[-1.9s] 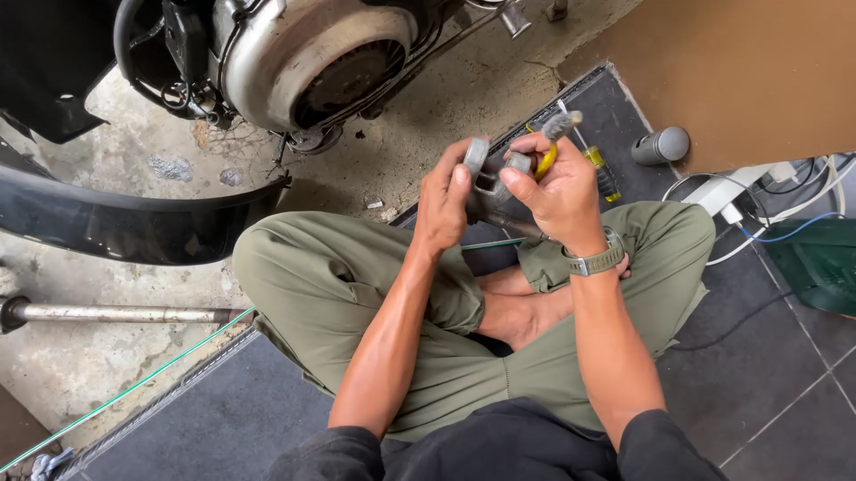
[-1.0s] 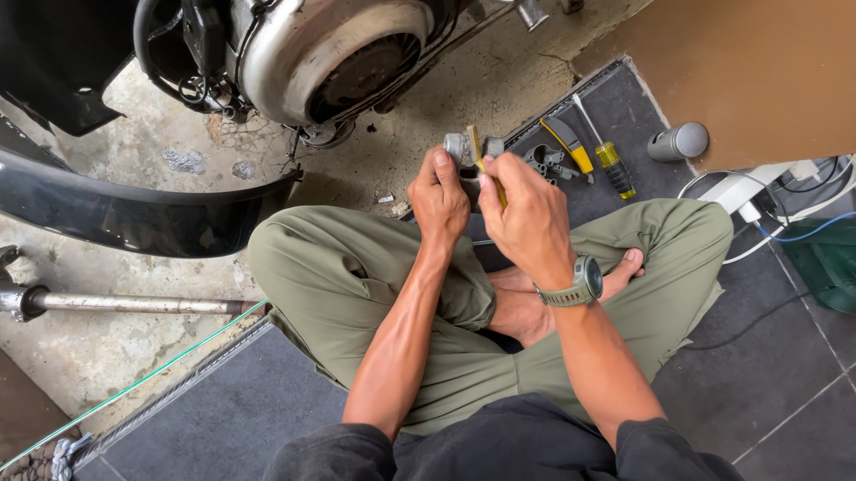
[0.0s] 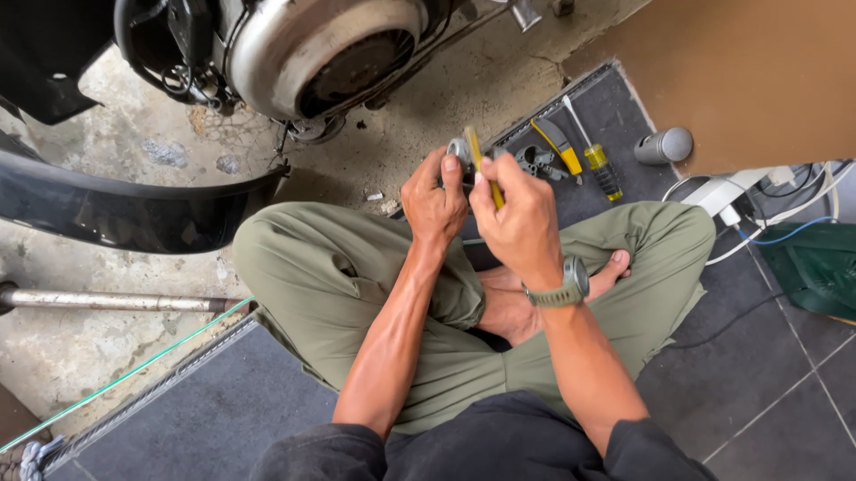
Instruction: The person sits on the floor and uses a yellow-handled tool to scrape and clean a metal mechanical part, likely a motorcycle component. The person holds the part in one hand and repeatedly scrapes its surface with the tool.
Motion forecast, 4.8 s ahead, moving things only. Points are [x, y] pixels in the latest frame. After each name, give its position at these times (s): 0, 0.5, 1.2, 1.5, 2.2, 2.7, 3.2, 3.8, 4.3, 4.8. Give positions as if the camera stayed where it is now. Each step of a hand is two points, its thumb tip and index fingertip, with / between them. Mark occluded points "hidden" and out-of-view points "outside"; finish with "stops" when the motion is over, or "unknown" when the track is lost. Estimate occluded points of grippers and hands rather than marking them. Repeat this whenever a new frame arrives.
yellow-handled wire brush: [487, 175] [479, 188] [482, 174] [484, 167] [489, 189] [488, 178] [491, 170] [492, 174] [490, 178] [486, 195]
left hand: [450, 159]/[461, 153] [443, 157]/[455, 149] [439, 152]/[455, 152] [443, 154]/[456, 147] [444, 154]/[457, 147] [440, 153]/[456, 149] [444, 153]/[459, 154] [439, 156]/[458, 155] [440, 155]/[458, 174] [440, 153]/[454, 175]
right hand: [483, 175]/[483, 181] [477, 188]/[476, 194] [477, 175]/[477, 180] [482, 169]/[481, 177] [491, 186]/[490, 198] [487, 179]/[488, 187] [492, 168]/[489, 178] [490, 175]/[490, 181] [488, 181]/[489, 188] [483, 193]/[484, 198]

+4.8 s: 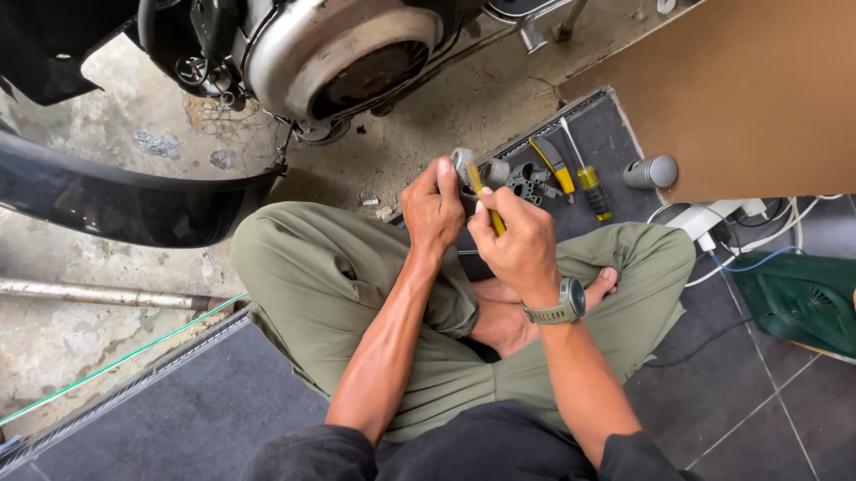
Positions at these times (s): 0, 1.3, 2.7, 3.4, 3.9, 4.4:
yellow-handled wire brush: [488, 207] [486, 187] [489, 190] [486, 196] stops
right hand: [485, 205]/[486, 210] [482, 188]/[483, 197] [485, 190]/[486, 201] [481, 195]/[482, 205] stops

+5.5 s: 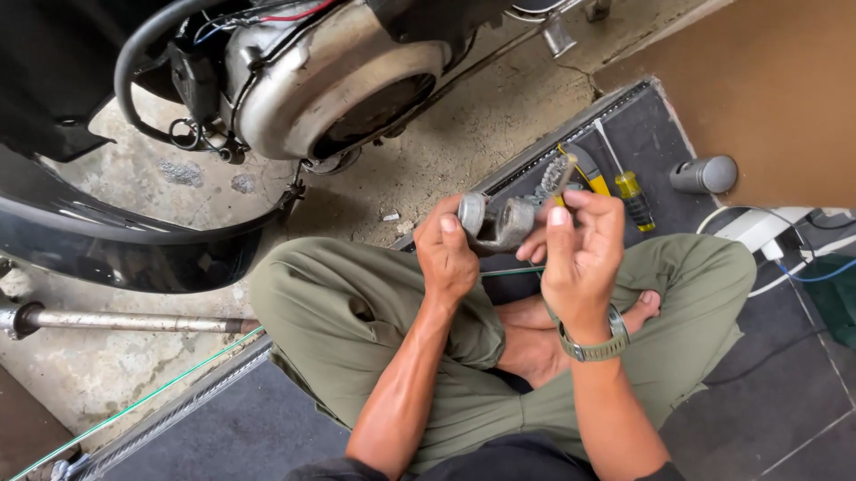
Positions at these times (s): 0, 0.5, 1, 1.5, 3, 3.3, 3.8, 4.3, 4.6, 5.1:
grey forked metal suspension link with axle: [498, 223] [478, 226] [476, 229] [463, 200] [445, 199] stops
yellow-handled wire brush: [555, 198] [525, 215] [510, 250] [489, 283] [472, 291] [473, 292] [472, 296] [476, 289] [478, 283] [474, 276]
left hand: [443, 214]/[482, 197] [414, 222]/[469, 200] [445, 179]/[477, 192] [445, 185]/[434, 181] [425, 197]/[400, 174] [427, 198]/[401, 174] [420, 202]/[396, 174] [423, 201]/[400, 172] [433, 207]/[404, 171] [426, 200]/[403, 172]
right hand: [565, 214]/[569, 198] [492, 233]/[517, 206] [478, 260]/[496, 227] [482, 285]/[484, 260] [475, 299]/[472, 299] [473, 300]/[471, 299] [468, 302]/[467, 301] [470, 293]/[473, 302] [472, 289]/[473, 290] [467, 281]/[469, 279]

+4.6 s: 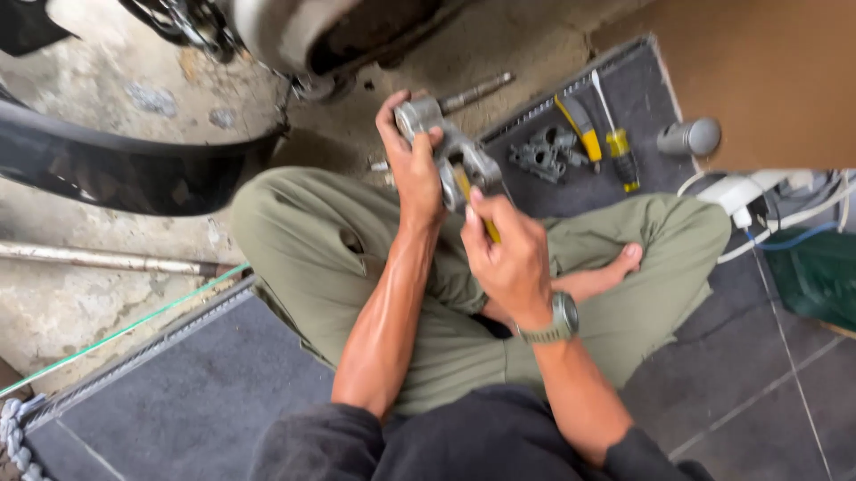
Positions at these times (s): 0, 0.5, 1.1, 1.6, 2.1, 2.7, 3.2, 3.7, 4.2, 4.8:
yellow-handled wire brush: [477, 207] [474, 200] [473, 207] [476, 206] [476, 213] [513, 195] [476, 222] [471, 227] [478, 215] [483, 204]
left hand: [432, 138]/[405, 97] [425, 130]/[403, 99] [423, 130]/[400, 99] [425, 134]/[401, 102] [420, 132]/[394, 100] [424, 133]/[399, 103] [429, 121]/[403, 97] [406, 110]/[400, 88] [417, 110]/[405, 88] [428, 109]/[411, 84]
right hand: [472, 213]/[472, 215] [467, 205]/[469, 203] [467, 213]/[468, 215] [470, 213]/[474, 221] [470, 220]/[471, 224] [518, 205]/[522, 197] [471, 223]/[470, 223] [468, 232]/[468, 234] [473, 221]/[476, 229] [479, 211]/[487, 222]

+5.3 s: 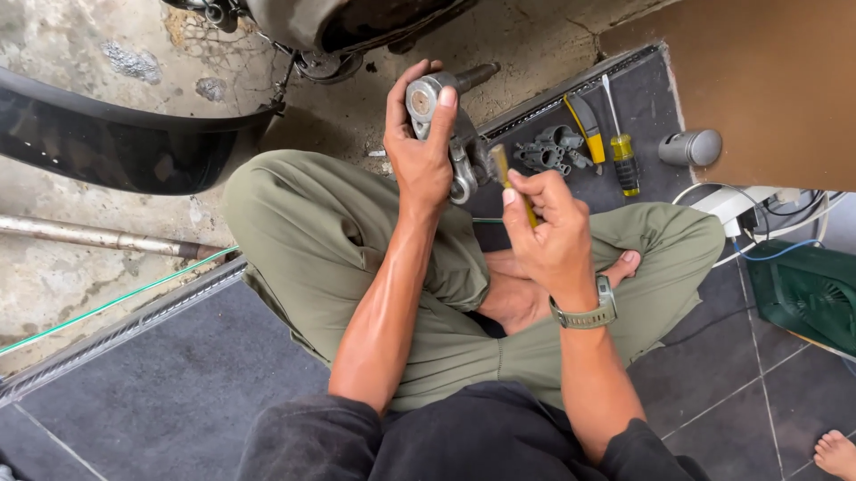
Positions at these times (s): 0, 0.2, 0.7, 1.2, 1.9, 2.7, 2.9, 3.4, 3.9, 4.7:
grey forked metal suspension link with axle: [455, 123] [455, 124] [455, 124] [453, 123] [459, 125] [454, 119] [444, 120] [427, 117] [432, 120] [493, 160]
yellow-handled wire brush: [516, 191] [500, 181] [502, 188] [503, 198] [496, 197] [489, 195] [490, 203] [470, 207] [459, 201] [566, 181]
left hand: [447, 95]/[429, 67] [452, 96]/[434, 70] [454, 96]/[433, 69] [449, 96]/[432, 70] [451, 98]/[435, 70] [440, 94]/[427, 64] [420, 92]/[409, 68] [382, 90]/[386, 74] [396, 96]/[415, 95] [444, 135]/[468, 145]
right hand: [510, 195]/[515, 190] [492, 184]/[495, 191] [495, 194]/[495, 192] [500, 204]/[503, 208] [493, 200]/[498, 209] [492, 201]/[492, 207] [487, 206]/[492, 217] [465, 207]/[468, 214] [459, 199]/[454, 208] [568, 186]/[584, 174]

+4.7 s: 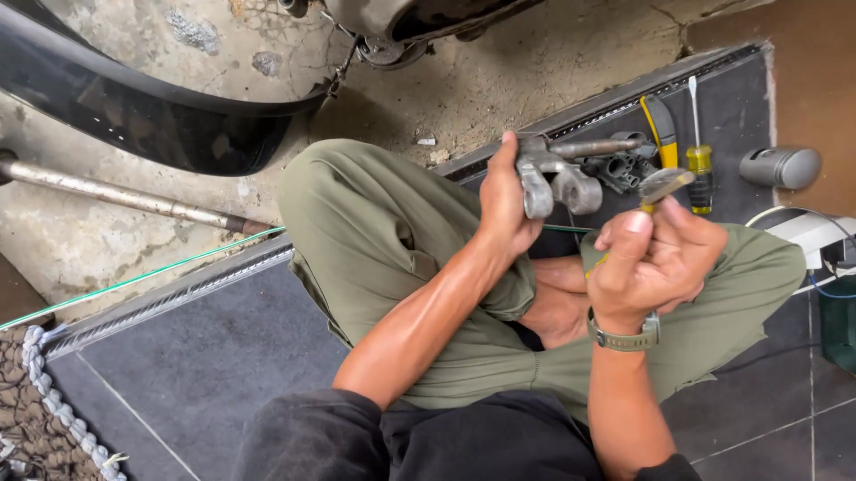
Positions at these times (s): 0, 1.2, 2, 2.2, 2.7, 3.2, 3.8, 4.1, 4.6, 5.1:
grey forked metal suspension link with axle: [554, 168] [513, 135] [511, 126] [510, 129] [501, 128] [492, 129] [477, 126] [475, 126] [473, 122] [481, 123]
yellow-handled wire brush: [643, 211] [550, 224] [583, 216] [571, 210] [569, 209] [559, 203] [537, 212] [532, 213] [534, 198] [535, 186]
left hand: [504, 138]/[528, 149] [486, 114]/[475, 119] [478, 110]/[464, 95] [486, 106]/[461, 91] [485, 105]/[478, 102] [477, 103]/[471, 103] [453, 108]/[443, 93] [447, 110]/[440, 98] [448, 106]/[435, 98] [466, 96]/[452, 91]
right hand: [645, 218]/[666, 206] [544, 221]/[544, 208] [580, 216]/[585, 201] [569, 212]/[572, 199] [559, 210]/[561, 204] [555, 196]/[550, 197] [531, 212]/[538, 224] [525, 215]/[532, 225] [526, 201]/[533, 213] [534, 188]/[530, 197]

